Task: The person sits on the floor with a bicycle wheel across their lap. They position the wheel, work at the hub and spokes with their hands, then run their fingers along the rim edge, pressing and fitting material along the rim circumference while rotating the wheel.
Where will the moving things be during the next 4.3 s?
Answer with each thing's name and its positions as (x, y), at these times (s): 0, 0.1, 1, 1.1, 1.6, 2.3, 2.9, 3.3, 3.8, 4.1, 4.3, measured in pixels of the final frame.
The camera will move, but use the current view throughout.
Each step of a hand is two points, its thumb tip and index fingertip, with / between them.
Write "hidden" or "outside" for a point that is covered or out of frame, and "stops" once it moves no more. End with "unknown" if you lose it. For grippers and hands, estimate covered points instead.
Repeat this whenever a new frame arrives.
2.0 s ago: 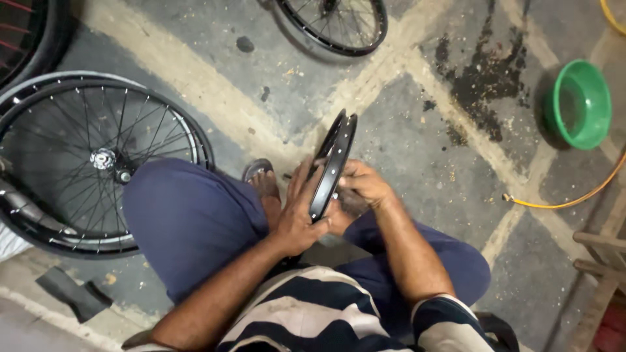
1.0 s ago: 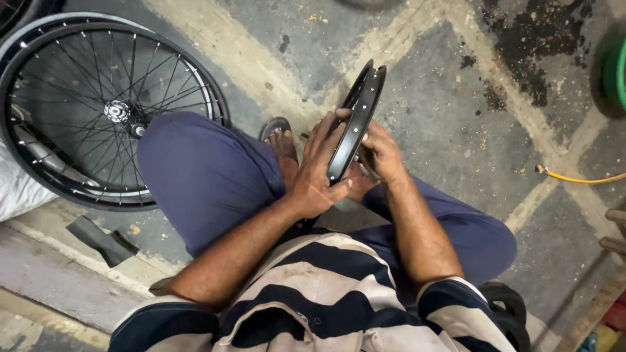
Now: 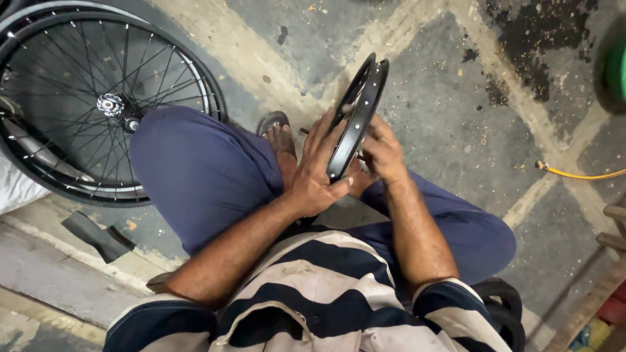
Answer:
small black spoked wheel (rear): (357, 117) (356, 116) (350, 123) (351, 124) (349, 123) (342, 144) (355, 138) (391, 122) (345, 122) (338, 122) (338, 123)
small silver metal tool: hidden (370, 139) (364, 144) (363, 145) (359, 148) (404, 131) hidden hidden hidden hidden hidden
left hand: (349, 178)/(341, 122) (350, 175)/(339, 120) (339, 194)/(330, 141) (337, 195)/(331, 142) (341, 187)/(327, 136) (360, 160)/(346, 108) (331, 131)/(324, 147) (342, 134)/(338, 120) (315, 112)/(315, 122) (312, 109)/(311, 122) (311, 111)/(310, 125)
right hand: (360, 136)/(353, 115) (356, 131)/(358, 116) (354, 139)/(349, 131) (357, 141)/(347, 126) (349, 141)/(351, 132) (424, 110)/(409, 118) (368, 120)/(351, 129) (402, 111)/(391, 121) (362, 111)/(355, 119) (362, 108)/(350, 118) (362, 109)/(348, 118)

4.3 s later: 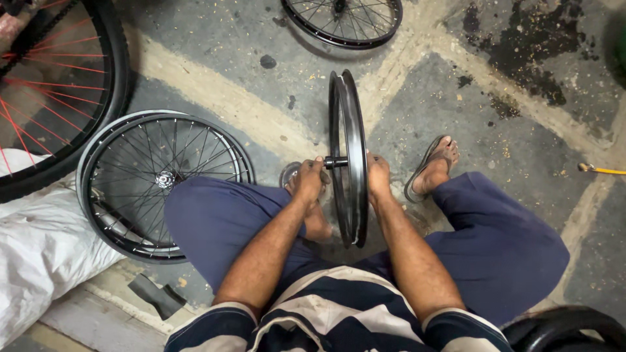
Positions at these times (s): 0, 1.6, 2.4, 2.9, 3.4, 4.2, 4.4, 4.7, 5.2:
small black spoked wheel (rear): (347, 160) (327, 141) (327, 132) (327, 138) (337, 159) (343, 161) stops
metal freewheel sprocket: hidden hidden hidden hidden hidden hidden (361, 210) (332, 211) (332, 215)
clear plastic wrapper: hidden hidden hidden hidden hidden (487, 226) (357, 205) (332, 209) (333, 210)
left hand: (321, 154)/(324, 167) (336, 171)/(318, 132) (282, 111)/(286, 110) (285, 138)/(282, 140) (300, 165)/(287, 166) (412, 233)/(419, 209) (340, 202)/(346, 191) (314, 207)/(317, 201) (328, 203)/(329, 202)
right hand: (366, 144)/(356, 154) (350, 148)/(347, 154) outside outside (395, 344)/(400, 344) (469, 234)/(484, 218) (376, 223)/(378, 193) (332, 228)/(340, 200) (340, 236)/(339, 219)

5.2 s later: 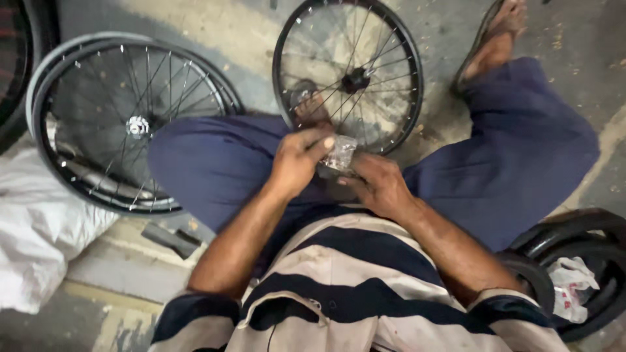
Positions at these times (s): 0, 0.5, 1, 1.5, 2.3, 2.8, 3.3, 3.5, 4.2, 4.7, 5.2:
metal freewheel sprocket: (338, 159) (335, 159) (337, 153) (343, 159) (410, 127) (444, 134) (397, 80) (377, 75) (368, 78) stops
left hand: (333, 144)/(334, 141) (332, 135)/(334, 129) (328, 159)/(319, 140) (315, 153)/(320, 145) outside outside (58, 158)/(22, 150) (280, 67)/(257, 48) (292, 92)/(277, 80) (293, 92)/(276, 78) (300, 94)/(278, 80)
right hand: (349, 183)/(348, 165) (340, 172)/(339, 144) (348, 160)/(354, 141) (362, 173)/(346, 152) (425, 135)/(421, 115) (427, 146)/(433, 102) (392, 96)/(387, 56) (382, 86)/(374, 57) (361, 94)/(373, 64) (369, 92)/(367, 54) (378, 89)/(366, 51)

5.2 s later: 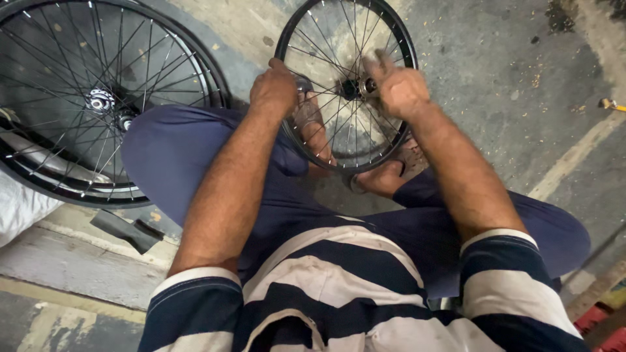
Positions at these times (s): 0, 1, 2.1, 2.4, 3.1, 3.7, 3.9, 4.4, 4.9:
left hand: (294, 91)/(272, 71) (328, 49)/(339, 64) (286, 78)/(280, 75) (284, 85)/(278, 79) (292, 93)/(279, 76) stops
right hand: (376, 100)/(370, 58) (338, 75)/(349, 52) (361, 98)/(378, 55) (366, 99)/(366, 62) (367, 92)/(383, 70) (363, 93)/(379, 69) (359, 101)/(369, 67) (358, 98)/(372, 66) (357, 96)/(367, 73)

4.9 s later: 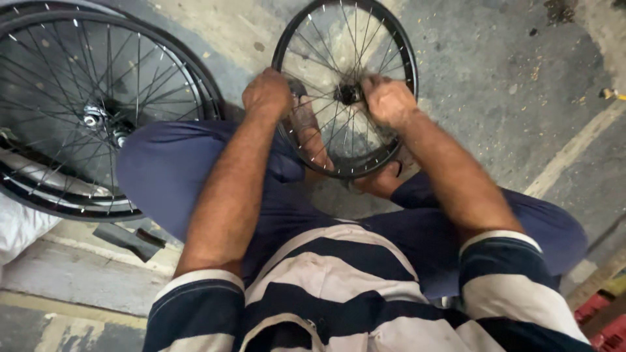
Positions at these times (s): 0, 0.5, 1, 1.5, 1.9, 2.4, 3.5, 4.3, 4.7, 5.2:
left hand: (282, 94)/(272, 81) (282, 91)/(273, 82) (280, 89)/(273, 84) (284, 92)/(272, 79) (285, 92)/(274, 83) (283, 93)/(273, 83) (288, 98)/(275, 82) (287, 97)/(274, 81) (287, 95)/(276, 82) (298, 85)/(278, 83)
right hand: (351, 99)/(361, 75) (359, 87)/(374, 85) (355, 99)/(357, 68) (356, 82)/(381, 67) (362, 88)/(381, 77) (363, 105)/(366, 76) (358, 106)/(365, 76) (360, 107)/(380, 86) (371, 101)/(365, 86) (331, 182)/(328, 164)

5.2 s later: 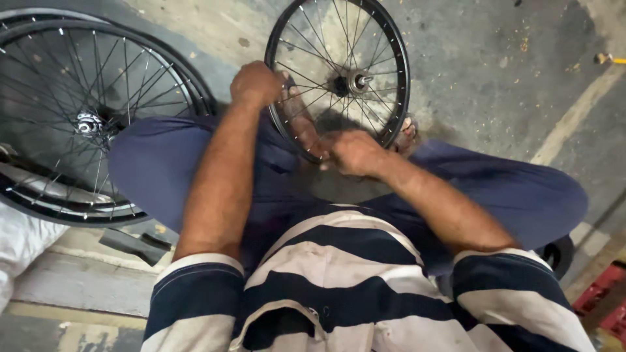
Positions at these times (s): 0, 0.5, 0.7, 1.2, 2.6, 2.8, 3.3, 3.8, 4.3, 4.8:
small black spoked wheel (rear): (338, 82) (283, 21) outside outside stops
small black spoked wheel (front): hidden hidden hidden outside (391, 18) (415, 56) (402, 75) (385, 77) (407, 47) (429, 65)
metal freewheel sprocket: (358, 81) (303, 5) outside outside stops
left hand: (285, 76)/(266, 77) (207, 25)/(195, 51) (149, 11)/(155, 49) (334, 49)/(337, 37) (370, 50)/(349, 25) (382, 112)/(371, 80) (373, 121)/(352, 98) (362, 113)/(335, 83) (369, 126)/(353, 87) (381, 134)/(371, 97)
right hand: (327, 170)/(323, 152) (353, 123)/(359, 101) (356, 119)/(363, 98) (349, 106)/(356, 75) (423, 56)/(417, 63) (477, 57)/(467, 61) (528, 31)/(506, 37) (442, 23)/(430, 32) (455, 19)/(448, 25) (454, 27)/(451, 33)

